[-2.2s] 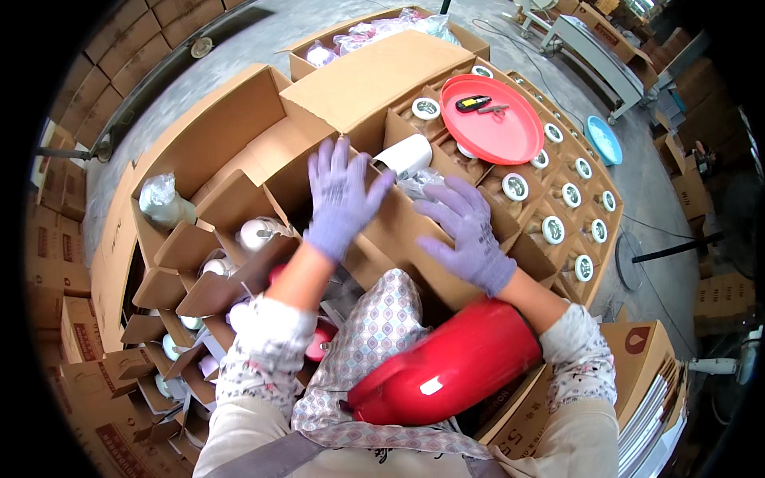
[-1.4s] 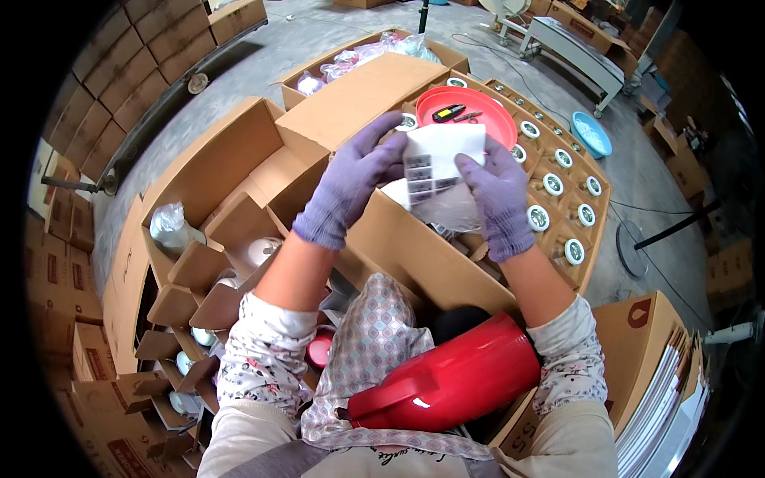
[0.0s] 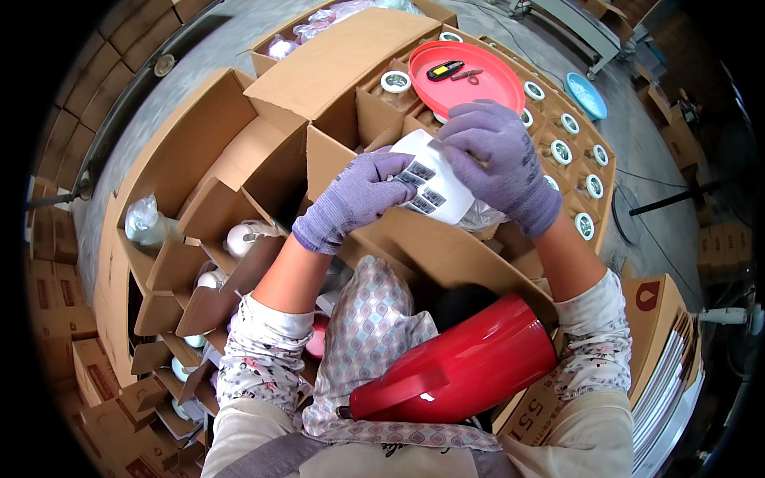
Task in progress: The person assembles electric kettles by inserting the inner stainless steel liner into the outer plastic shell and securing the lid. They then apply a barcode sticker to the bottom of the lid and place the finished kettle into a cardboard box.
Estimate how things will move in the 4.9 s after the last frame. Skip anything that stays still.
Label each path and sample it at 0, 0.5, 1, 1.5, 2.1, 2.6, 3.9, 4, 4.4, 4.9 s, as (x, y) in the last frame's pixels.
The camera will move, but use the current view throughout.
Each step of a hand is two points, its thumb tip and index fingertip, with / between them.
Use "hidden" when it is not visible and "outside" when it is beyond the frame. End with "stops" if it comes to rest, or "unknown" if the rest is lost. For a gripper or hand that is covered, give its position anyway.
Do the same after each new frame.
red kettle: (454, 364) (454, 364) (405, 401) (384, 409) (387, 417) (390, 422) (390, 425) (389, 421) (390, 424) (386, 427)
roll of barcode stickers: (430, 179) (394, 121) (386, 139) stops
small barcode sticker: hidden (574, 289) (528, 371) (434, 475) (412, 470) (422, 472) (433, 446) (440, 451) (410, 468) (409, 469)
left hand: (415, 192)/(424, 175) (399, 139)/(361, 105) (347, 454)/(323, 416) (315, 447)/(301, 417) (309, 450)/(296, 417) (312, 447)/(296, 412) (313, 451)/(301, 419) (312, 446)/(302, 414) (310, 431)/(312, 402) (312, 453)/(296, 421)
right hand: (452, 155)/(455, 149) (576, 299)/(571, 289) (510, 414)/(511, 399) (461, 445)/(441, 464) (446, 446)/(421, 456) (443, 446)/(427, 456) (448, 429)/(430, 435) (456, 429)/(440, 434) (436, 441)/(414, 455) (436, 444)/(410, 456)

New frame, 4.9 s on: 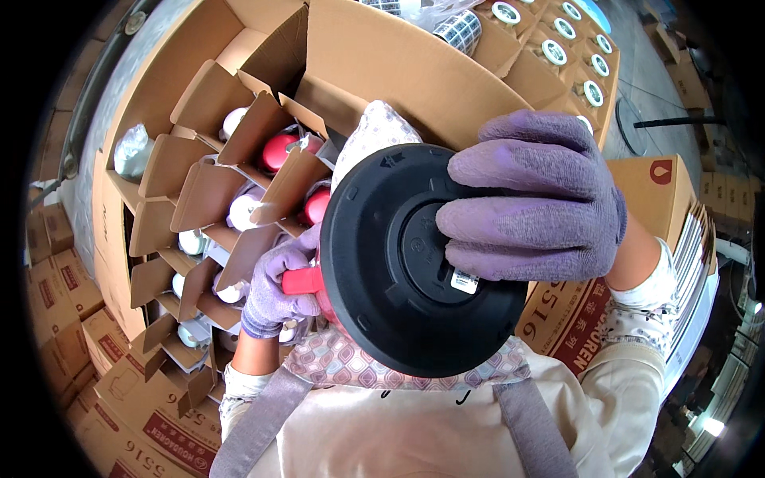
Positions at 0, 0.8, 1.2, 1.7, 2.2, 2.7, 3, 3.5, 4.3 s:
red kettle: (416, 263) (414, 216) (450, 193) (468, 183) (468, 183) (466, 186) (455, 166) (460, 203) (461, 93)
small barcode sticker: (465, 281) (473, 170) hidden hidden hidden hidden hidden hidden hidden
clear plastic bag: (435, 13) (435, 13) (435, 13) outside (486, 33) (485, 55) (468, 125) (460, 182) (483, 115)
left hand: (326, 316)/(306, 280) (348, 286)/(327, 264) (412, 210)/(399, 212) (442, 15)/outside (457, 19)/(456, 31) (436, 108)/(429, 102) (406, 205)/(390, 204) (375, 290)/(372, 276) (344, 289)/(345, 291)
right hand: (494, 241)/(469, 246) (514, 231)/(494, 155) (506, 52)/(506, 39) outside (553, 43)/(542, 34) (542, 145)/(541, 129) (512, 239)/(505, 229) (433, 250)/(410, 242) (509, 71)/(484, 60)

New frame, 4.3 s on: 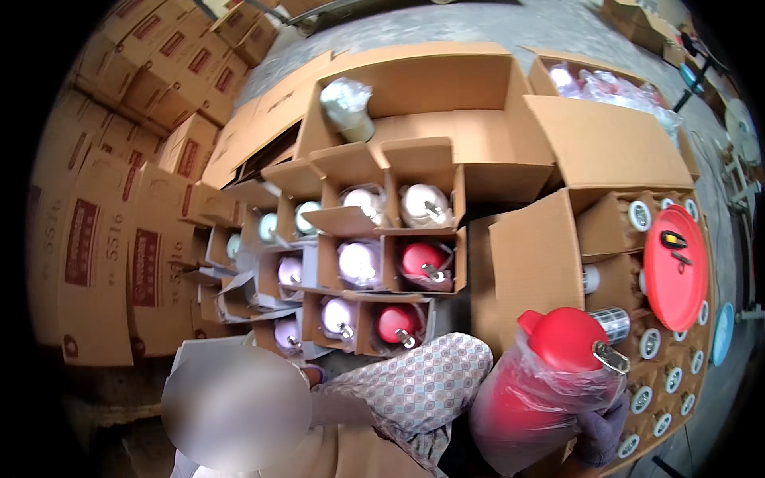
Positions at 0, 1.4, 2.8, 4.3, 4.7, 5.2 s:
red kettle: (547, 385) (155, 247) (210, 250) hidden hidden hidden
clear plastic bag: (544, 404) (170, 242) hidden hidden hidden hidden
mint green kettle shell: (349, 115) (349, 115) (349, 115) (347, 117) (351, 119) (386, 142)
clear plastic bag: (345, 98) (345, 98) (345, 98) (342, 97) (350, 101) (355, 117)
left hand: (352, 363)/(351, 363) (245, 268)/(245, 255) (223, 271)/(223, 265) (325, 116)/(316, 97) (336, 113)/(348, 106) (350, 112)/(348, 106)
right hand: (581, 411)/(586, 380) (164, 193)/(167, 192) (414, 410)/(423, 397) (557, 230)/(563, 185) (559, 233)/(561, 187) (547, 231)/(557, 196)

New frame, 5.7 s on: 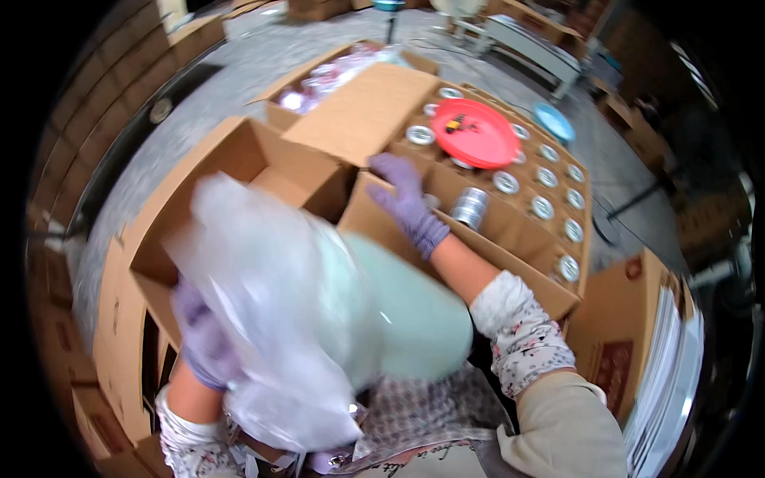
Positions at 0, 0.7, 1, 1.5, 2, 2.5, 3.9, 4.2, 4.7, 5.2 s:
mint green kettle shell: (371, 308) (480, 377) (500, 366) (479, 354) (482, 393) (450, 391) (480, 406) stops
clear plastic bag: (269, 305) (559, 204) (496, 225) (524, 248) stops
black round base lid: hidden hidden hidden hidden hidden (504, 387) (576, 334) (543, 273) (534, 215) (520, 213)
shiny steel liner: hidden (560, 267) (560, 267) (560, 267) (560, 267) (560, 267) (560, 267) (560, 267) (562, 266) (599, 276)
left hand: (251, 323)/(250, 307) (475, 271)/(480, 263) (507, 274)/(506, 245) (506, 265)/(496, 254) (449, 365)/(485, 350) (447, 418)/(441, 404) (568, 354)/(579, 311) (540, 297)/(563, 261) (540, 240)/(552, 202) (588, 292)/(584, 235)
right hand: (361, 201)/(364, 177) (559, 232)/(565, 210) (505, 231)/(505, 224) (547, 266)/(545, 257) (497, 351)/(495, 319) (517, 370)/(499, 355) (592, 380)/(593, 294) (578, 289)/(566, 269) (561, 263)/(571, 242) (638, 304)/(654, 262)

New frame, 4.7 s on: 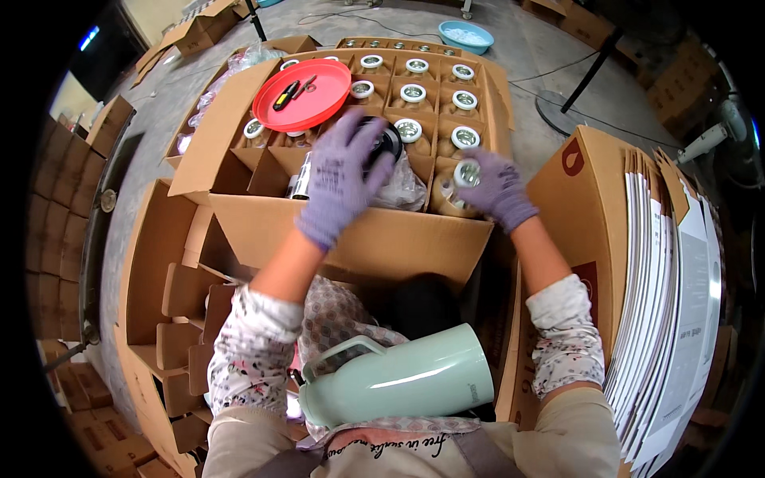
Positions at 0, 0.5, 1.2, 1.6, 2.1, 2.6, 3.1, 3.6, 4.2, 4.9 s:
mint green kettle shell: (400, 378) (400, 378) (400, 378) (400, 378) (345, 386) (375, 358) (385, 373) (380, 388) (382, 407) (382, 423)
black round base lid: (375, 146) (353, 150) stops
shiny steel liner: (458, 188) (436, 202) (450, 313) (460, 296) (483, 300) (451, 314) (384, 385) (356, 412) (337, 446) (336, 462)
left hand: (389, 173)/(380, 120) (419, 236)/(384, 150) (328, 221)/(397, 194) (334, 299)/(332, 243) (306, 435)/(295, 404) (324, 414)/(303, 404) (316, 422)/(335, 392) (341, 435)/(332, 416) (345, 452)/(335, 434) (348, 476)/(336, 460)
right hand: (455, 185)/(463, 152) (524, 235)/(555, 136) (538, 307)/(522, 251) (553, 307)/(528, 254) (545, 309)/(531, 299) (457, 337)/(444, 280) (405, 414)/(396, 371) (394, 440)/(334, 413) (377, 473)/(344, 431) outside/(336, 458)

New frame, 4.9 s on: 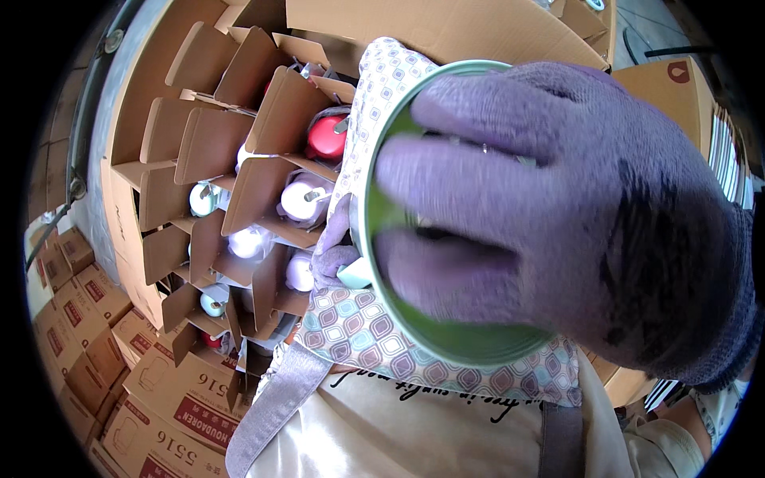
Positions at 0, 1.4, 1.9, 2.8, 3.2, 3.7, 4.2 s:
mint green kettle shell: (448, 221) (440, 246) (481, 177) (484, 47) (419, 39) (451, 111) (467, 141)
black round base lid: outside outside outside outside hidden (534, 73) (577, 95)
shiny steel liner: (442, 229) (471, 279) (480, 179) (487, 37) (411, 19) hidden hidden
left hand: (387, 293)/(377, 263) (405, 306)/(390, 277) (384, 231)/(362, 218) (388, 145)/(367, 104) (342, 159)/(319, 115) (385, 189)/(366, 176) (398, 204)/(374, 198)
right hand: (505, 285)/(460, 210) (504, 324)/(501, 228) outside outside unknown

